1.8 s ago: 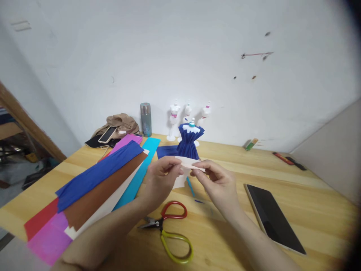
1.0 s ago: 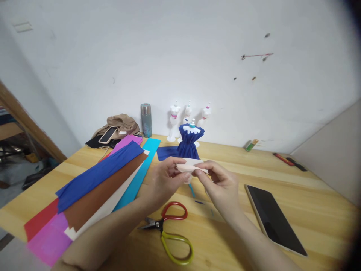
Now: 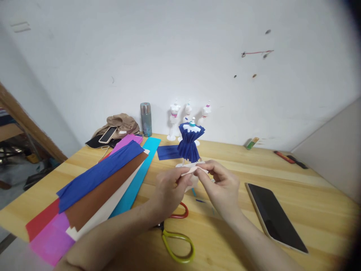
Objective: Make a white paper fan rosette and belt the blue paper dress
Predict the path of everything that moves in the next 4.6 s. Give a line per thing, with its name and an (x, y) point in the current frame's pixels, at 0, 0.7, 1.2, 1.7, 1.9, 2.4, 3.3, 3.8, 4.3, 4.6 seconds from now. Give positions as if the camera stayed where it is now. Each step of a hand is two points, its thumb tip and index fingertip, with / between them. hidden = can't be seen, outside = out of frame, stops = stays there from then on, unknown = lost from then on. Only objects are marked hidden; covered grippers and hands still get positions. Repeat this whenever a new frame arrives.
left hand: (189, 175)/(193, 173) (185, 167)/(188, 170) (183, 164)/(184, 164) (184, 164)/(184, 164) (185, 165)/(185, 165) (185, 169)/(187, 171) (188, 168)/(188, 171) (188, 168)/(188, 169) stops
right hand: (198, 168)/(197, 173) (196, 170)/(198, 169) (197, 167)/(198, 168) (200, 167)/(200, 169) (201, 167)/(201, 171) (194, 173)/(194, 160) (196, 170)/(196, 164) (199, 167)/(196, 168) stops

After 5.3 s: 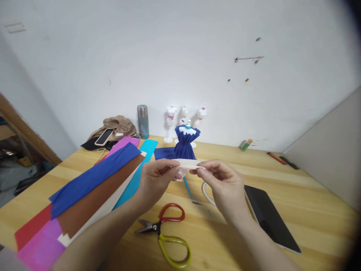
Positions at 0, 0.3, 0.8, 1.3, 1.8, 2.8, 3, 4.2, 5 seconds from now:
left hand: (181, 166)/(180, 167) (179, 169)/(181, 169) (180, 169)/(181, 170) (183, 172)/(180, 170) (182, 171)/(180, 171) (183, 169)/(177, 170) (181, 169)/(176, 170) (175, 166)/(182, 161) (174, 166)/(179, 166)
right hand: (195, 168)/(199, 169) (195, 166)/(198, 171) (198, 169)/(202, 172) (199, 171)/(205, 175) (199, 171)/(205, 175) (196, 171)/(203, 178) (196, 171)/(201, 177) (196, 171)/(192, 165) (194, 169)/(191, 168)

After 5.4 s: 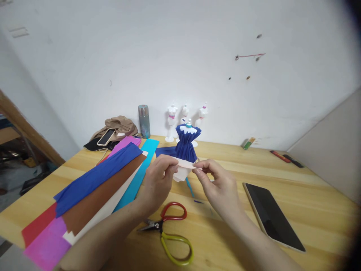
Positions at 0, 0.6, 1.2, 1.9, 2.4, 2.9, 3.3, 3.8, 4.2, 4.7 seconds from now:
left hand: (173, 164)/(177, 167) (179, 166)/(179, 167) (180, 167)/(179, 169) (181, 169)/(180, 171) (180, 168)/(180, 169) (176, 166)/(183, 163) (174, 165)/(181, 166) (175, 166)/(179, 166) (178, 168)/(181, 168) (178, 169)/(182, 169)

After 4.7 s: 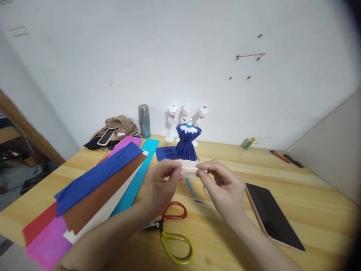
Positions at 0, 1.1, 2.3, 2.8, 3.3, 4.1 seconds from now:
left hand: (179, 168)/(183, 169) (175, 166)/(182, 165) (187, 172)/(183, 155) (191, 176)/(186, 174) (187, 174)/(186, 174) (185, 170)/(183, 169)
right hand: (200, 170)/(197, 169) (198, 168)/(193, 165) (199, 169)/(194, 170) (201, 170)/(195, 171) (193, 174)/(191, 169) (200, 174)/(199, 159)

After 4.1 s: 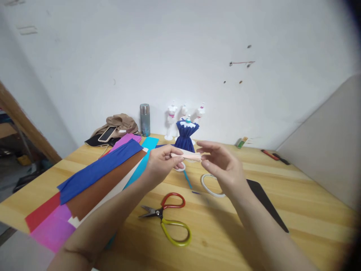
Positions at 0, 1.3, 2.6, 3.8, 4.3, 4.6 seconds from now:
white paper strip: (189, 156) (182, 151) (183, 148) stops
left hand: (185, 158)/(183, 157) (180, 155)/(180, 155) (179, 151)/(174, 151) (179, 150)/(177, 150) (178, 151)/(177, 152) (179, 152)/(178, 154)
right hand: (198, 161)/(198, 148) (184, 153)/(186, 150) (188, 152)/(190, 153) (193, 150)/(197, 152) stops

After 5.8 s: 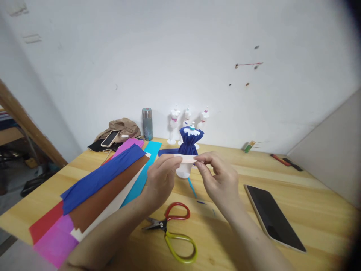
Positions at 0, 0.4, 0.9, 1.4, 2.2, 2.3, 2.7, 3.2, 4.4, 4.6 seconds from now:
right hand: (199, 161)/(195, 163) (195, 160)/(196, 164) (196, 165)/(201, 167) (193, 164)/(198, 167) (198, 164)/(202, 168) (198, 163)/(202, 169) (200, 162)/(199, 165) (199, 160)/(192, 157) (198, 160)/(192, 158) (199, 161)/(193, 161)

